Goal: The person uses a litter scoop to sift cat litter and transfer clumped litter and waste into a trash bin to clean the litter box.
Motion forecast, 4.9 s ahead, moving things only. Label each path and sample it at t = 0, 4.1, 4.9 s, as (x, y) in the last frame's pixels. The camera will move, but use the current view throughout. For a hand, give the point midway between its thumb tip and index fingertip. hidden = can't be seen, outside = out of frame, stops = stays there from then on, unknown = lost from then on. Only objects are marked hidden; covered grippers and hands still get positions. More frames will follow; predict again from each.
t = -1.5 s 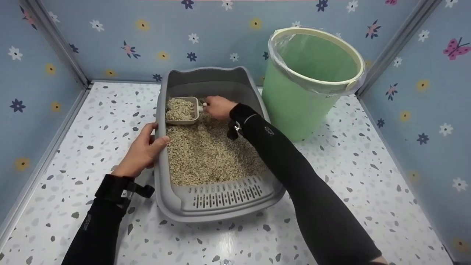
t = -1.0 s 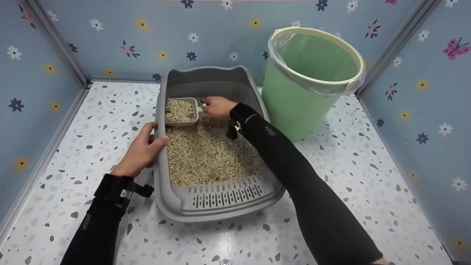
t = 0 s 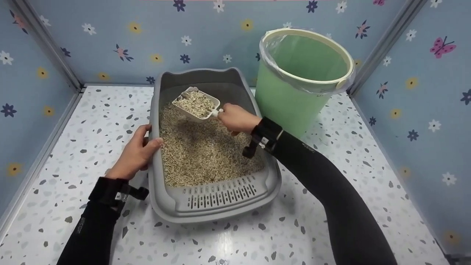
white slotted litter scoop: (201, 106) hidden (226, 124)

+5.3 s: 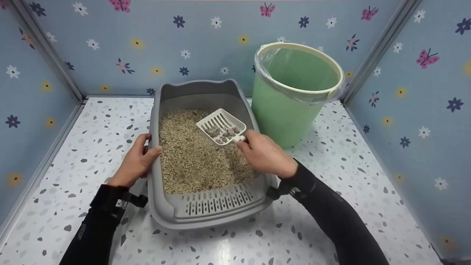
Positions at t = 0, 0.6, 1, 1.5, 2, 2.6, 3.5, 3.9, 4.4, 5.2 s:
white slotted litter scoop: (223, 133) (224, 133) (229, 122) (251, 94) (274, 69) (297, 65) (295, 62) (266, 65) (226, 104) (225, 115)

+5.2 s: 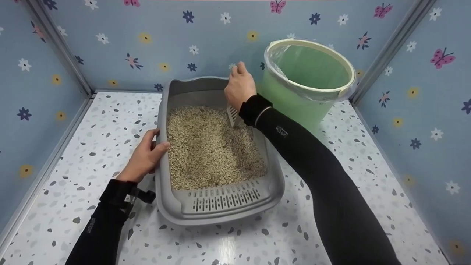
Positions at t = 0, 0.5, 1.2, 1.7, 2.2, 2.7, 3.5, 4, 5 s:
white slotted litter scoop: (233, 112) (230, 112) (220, 106) (206, 107) (189, 103) (194, 119) (198, 135) (192, 142) (190, 133)
right hand: (232, 89) (229, 86) (218, 86) (204, 88) (189, 91) (195, 105) (203, 128) (203, 135) (202, 127)

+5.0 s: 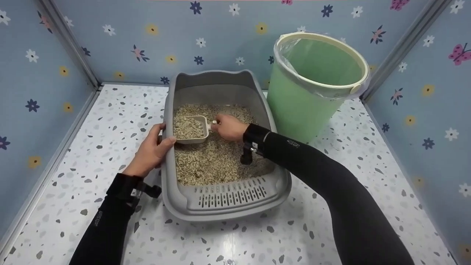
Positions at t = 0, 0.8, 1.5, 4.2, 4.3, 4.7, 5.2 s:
white slotted litter scoop: (196, 128) (217, 104) (228, 106) hidden (234, 112) (240, 119) (248, 112)
right hand: (208, 122) (231, 114) (241, 120) unknown

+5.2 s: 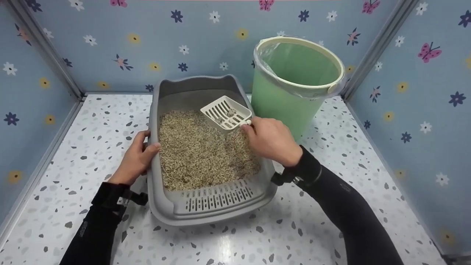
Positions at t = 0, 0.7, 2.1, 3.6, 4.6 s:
white slotted litter scoop: (231, 116) (275, 57) (292, 58) (202, 133) (203, 141)
right hand: (243, 127) (288, 73) (313, 69) (213, 138) (243, 120)

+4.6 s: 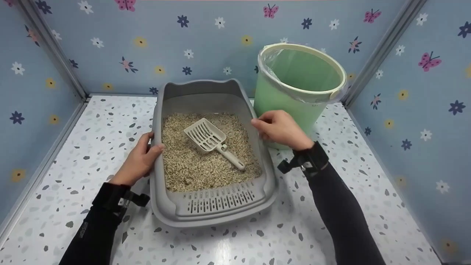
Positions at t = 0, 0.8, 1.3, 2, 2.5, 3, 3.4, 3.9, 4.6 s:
gray litter box: (210, 154) (209, 153) (198, 150) (190, 151) (191, 151) (185, 151) (185, 152) (188, 149) (190, 145)
left hand: (156, 132) (160, 142) (146, 136) (130, 145) (121, 170) (111, 150) (108, 165) (110, 145) (113, 145)
right hand: (246, 123) (252, 136) (249, 136) (240, 137) (247, 129) (249, 141) (254, 134) (260, 147) (263, 154)

